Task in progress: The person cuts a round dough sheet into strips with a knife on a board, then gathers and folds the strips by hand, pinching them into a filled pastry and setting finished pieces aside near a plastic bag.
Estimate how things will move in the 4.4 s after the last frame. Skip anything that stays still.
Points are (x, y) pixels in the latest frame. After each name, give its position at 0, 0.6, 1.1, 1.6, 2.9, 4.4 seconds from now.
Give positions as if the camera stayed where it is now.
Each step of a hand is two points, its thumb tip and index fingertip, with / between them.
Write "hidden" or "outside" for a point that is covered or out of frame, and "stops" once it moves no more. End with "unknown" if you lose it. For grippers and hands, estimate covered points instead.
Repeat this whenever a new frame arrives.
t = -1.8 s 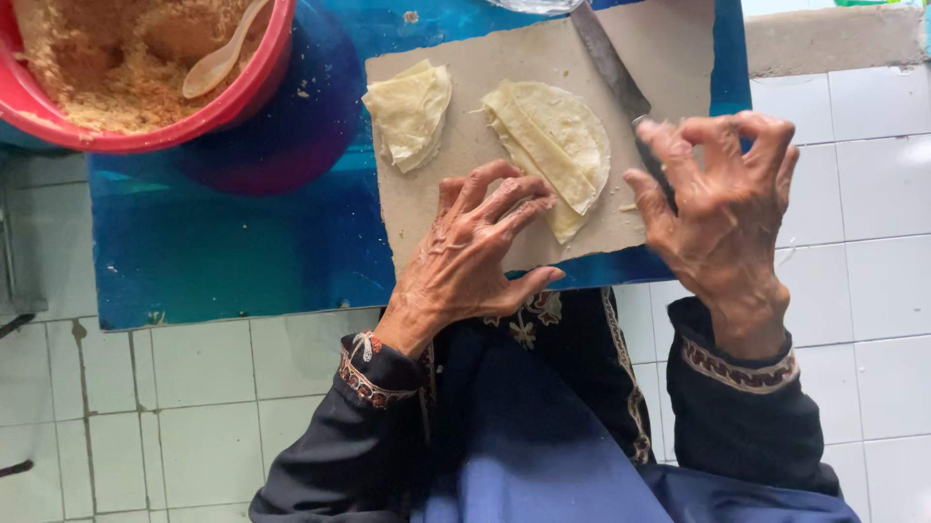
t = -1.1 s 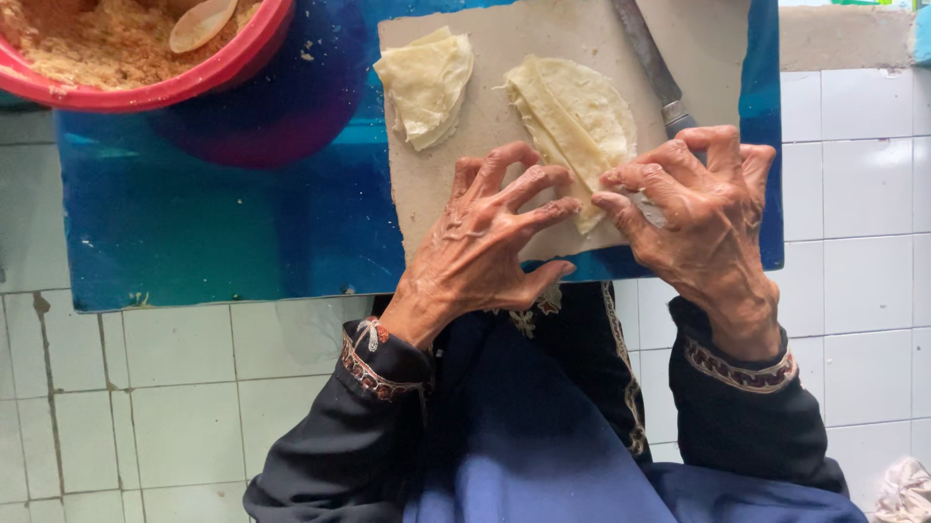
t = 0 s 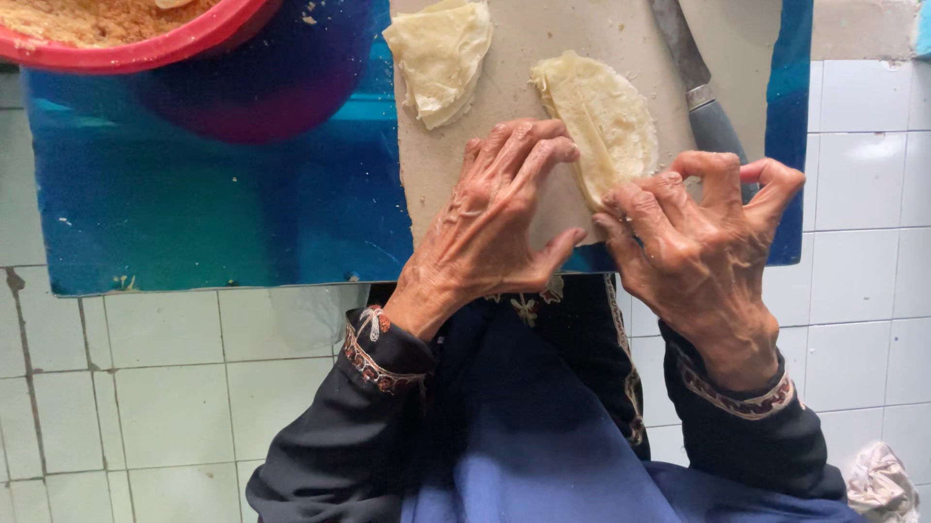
folded half-round dough sheet: (599, 128) (609, 127) (598, 269) (596, 337) (571, 372) (546, 159)
left hand: (570, 236)/(570, 151) (583, 218)/(600, 186) (582, 267)/(589, 236) (567, 328)/(585, 309) (549, 388)/(557, 369) (509, 185)/(489, 125)
right hand: (597, 212)/(620, 200) (669, 181)/(690, 176) (602, 349)/(633, 327) (615, 349)/(619, 313) (597, 369)/(568, 328) (681, 133)/(711, 76)

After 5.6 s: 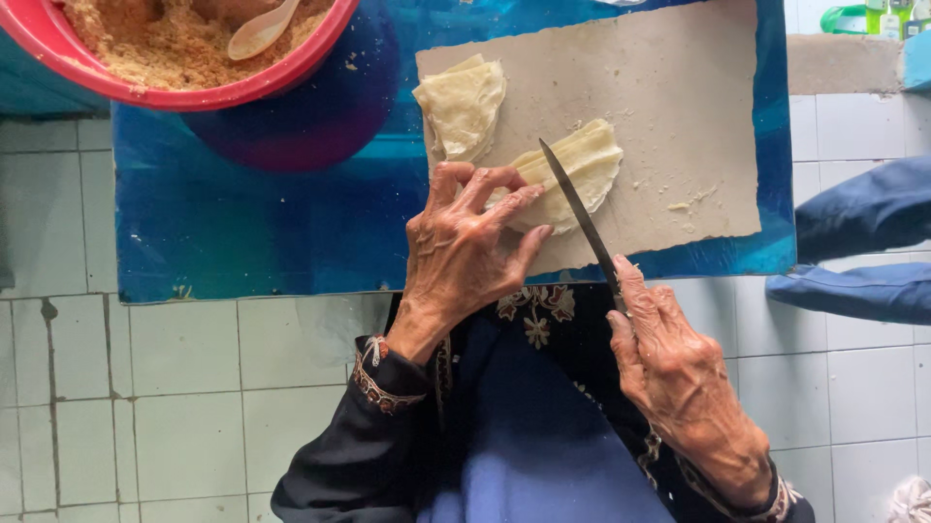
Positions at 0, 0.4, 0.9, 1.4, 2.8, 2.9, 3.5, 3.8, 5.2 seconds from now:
kitchen knife with gray handle: (605, 261) (602, 263) (603, 266) (607, 259) (585, 249) (593, 264) (674, 348) (696, 149) (665, 104)
left hand: (544, 231)/(539, 191) (505, 198)/(486, 143) (543, 240)/(542, 165) (560, 236)/(552, 174) (548, 213)/(549, 183) (548, 213)/(549, 183) (541, 212)/(522, 144) (529, 199)/(519, 159) (514, 168)/(506, 142)
right hand: (616, 319)/(620, 252) (608, 320)/(618, 254) (610, 323)/(619, 257) (616, 321)/(621, 247) (603, 319)/(606, 248) (607, 331)/(608, 260) (684, 392)/(691, 331) (698, 206)/(706, 152) (615, 219)/(609, 182)

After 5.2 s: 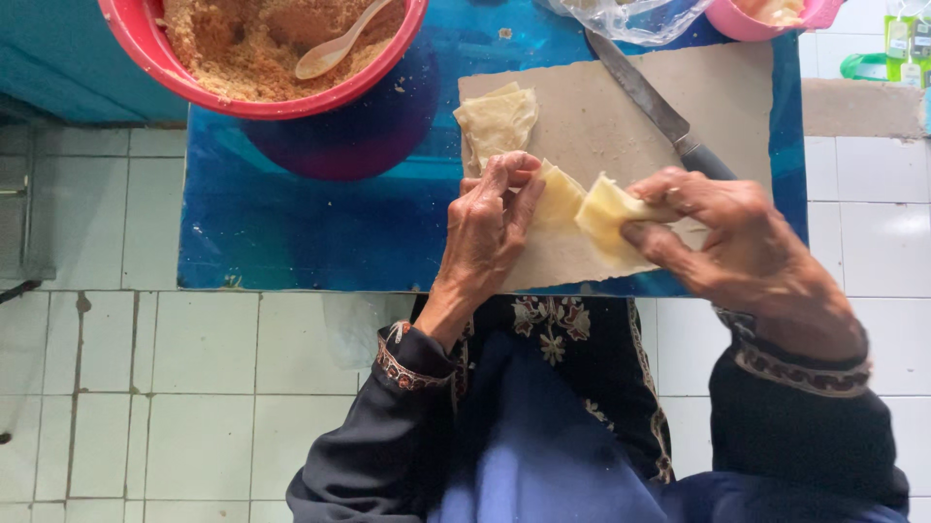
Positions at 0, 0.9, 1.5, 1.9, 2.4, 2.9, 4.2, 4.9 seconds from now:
folded half-round dough sheet: (585, 211) (560, 193) (555, 188) (524, 85) (535, 78) hidden hidden hidden
stack of cut dough pieces: (496, 123) (496, 123) (496, 123) (496, 123) (523, 97) (498, 116) (498, 118) (495, 100)
left hand: (539, 186)/(533, 162) (532, 184)/(527, 162) (546, 199)/(535, 162) (515, 71)/(484, 42) (532, 95)/(498, 60) (483, 127)/(433, 80) (499, 118)/(483, 80) (486, 118)/(471, 88)
right hand: (631, 235)/(627, 201) (568, 204)/(569, 184) (600, 187)/(595, 130) (594, 181)/(583, 144) (584, 183)/(573, 154) (583, 184)/(569, 164) (573, 184)/(563, 161) (573, 187)/(563, 163)

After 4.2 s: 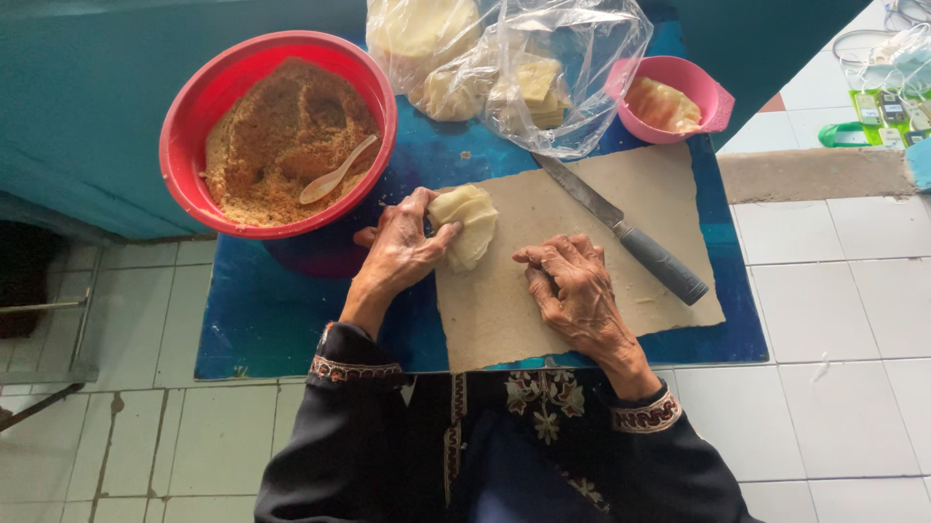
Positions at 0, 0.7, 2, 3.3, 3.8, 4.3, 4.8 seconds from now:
kitchen knife with gray handle: (617, 225) (617, 225) (592, 221) (492, 138) stops
stack of cut dough pieces: (464, 224) (460, 210) (395, 269) (410, 260) (481, 222) (503, 209) (504, 203)
left hand: (462, 225)/(448, 195) (451, 225)/(439, 202) (379, 267)/(362, 245) (405, 256)/(392, 227) (472, 220)/(467, 191) (492, 213)/(480, 181) (491, 210)/(477, 176)
right hand: (530, 275)/(518, 256) (530, 277)/(518, 258) (635, 252)/(621, 216) (548, 268)/(565, 228) (556, 268)/(566, 242) (599, 256)/(611, 266) (614, 239)/(636, 272)

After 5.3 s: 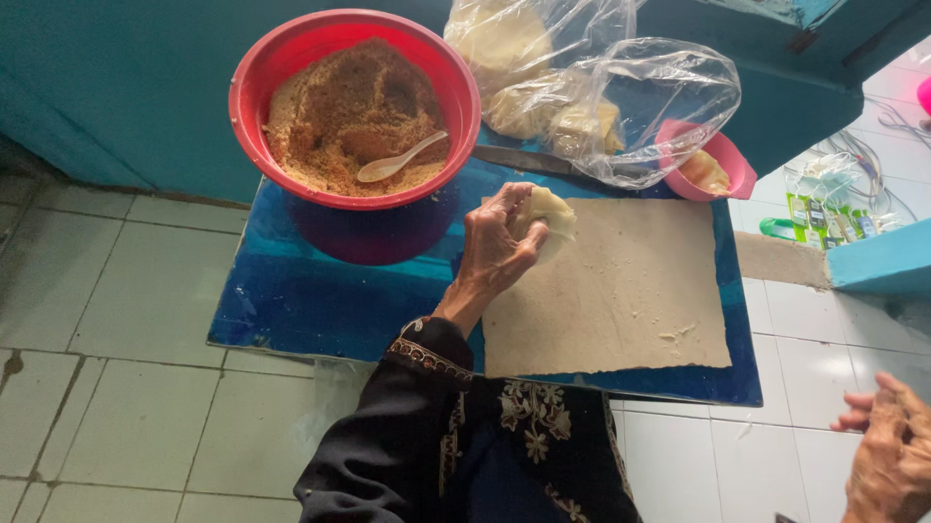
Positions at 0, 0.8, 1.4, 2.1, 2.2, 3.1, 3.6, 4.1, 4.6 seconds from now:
stack of cut dough pieces: (545, 221) (536, 225) (537, 225) (538, 221) (537, 219) (545, 208) (570, 225) (538, 218) (539, 218)
clear plastic bag of cut wrappers: (637, 116) (637, 116) (637, 116) (595, 109) (589, 110) (595, 103) (621, 97) stops
left hand: (542, 222)/(536, 187) (530, 225)/(526, 195) (532, 222)/(529, 194) (536, 220)/(530, 190) (536, 219)/(529, 189) (539, 213)/(532, 184) (560, 228)/(558, 187) (471, 176)/(552, 198) (516, 205)/(547, 201)
right hand: (887, 387)/(875, 377) (841, 466)/(854, 494) (631, 273)/(623, 242) (606, 62)/(600, 72) (597, 81)/(596, 85) (626, 122)/(632, 85) (585, 238)/(575, 212) (567, 218)/(568, 193) (580, 225)/(598, 199)

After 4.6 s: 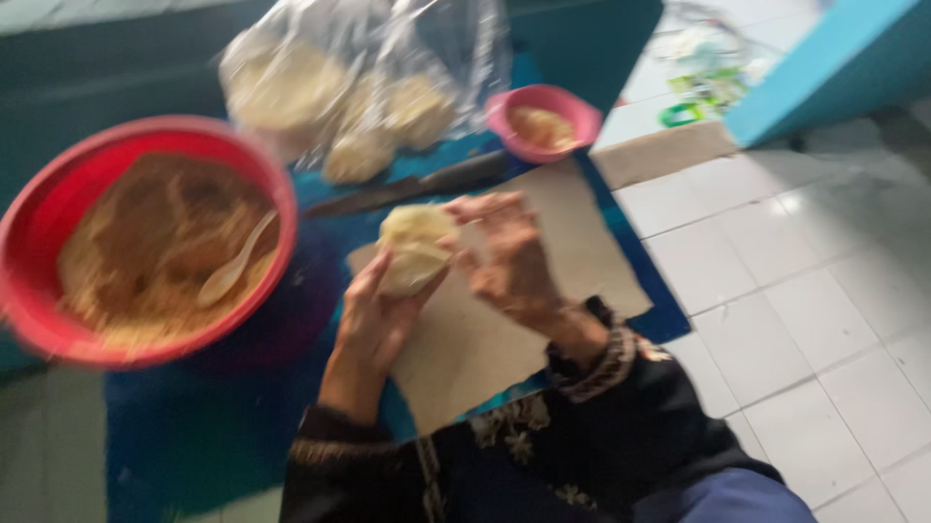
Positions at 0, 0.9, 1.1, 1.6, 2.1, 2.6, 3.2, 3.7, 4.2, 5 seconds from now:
stack of cut dough pieces: (415, 247) (422, 248) (421, 245) (427, 245) (435, 236) (438, 236) (442, 237) (435, 236) (459, 253) (466, 250)
single thin dough piece: hidden hidden hidden hidden hidden hidden (455, 242) (528, 198) (506, 214) hidden
left hand: (384, 248)/(416, 226) (427, 274)/(430, 238) (426, 274)/(430, 239) (429, 274)/(435, 237) (439, 269)/(444, 229) (449, 270)/(452, 228) (440, 247)/(456, 225) (417, 239)/(435, 225) (444, 252)/(467, 240) (460, 272)/(471, 238)
right hand: (449, 242)/(450, 213) (443, 269)/(442, 257) (449, 273)/(444, 257) (448, 267)/(445, 254) (461, 265)/(461, 249) (462, 259)/(459, 251) (467, 253)/(470, 235) (545, 186)/(537, 174) (510, 228)/(518, 214) (484, 241)/(486, 221)

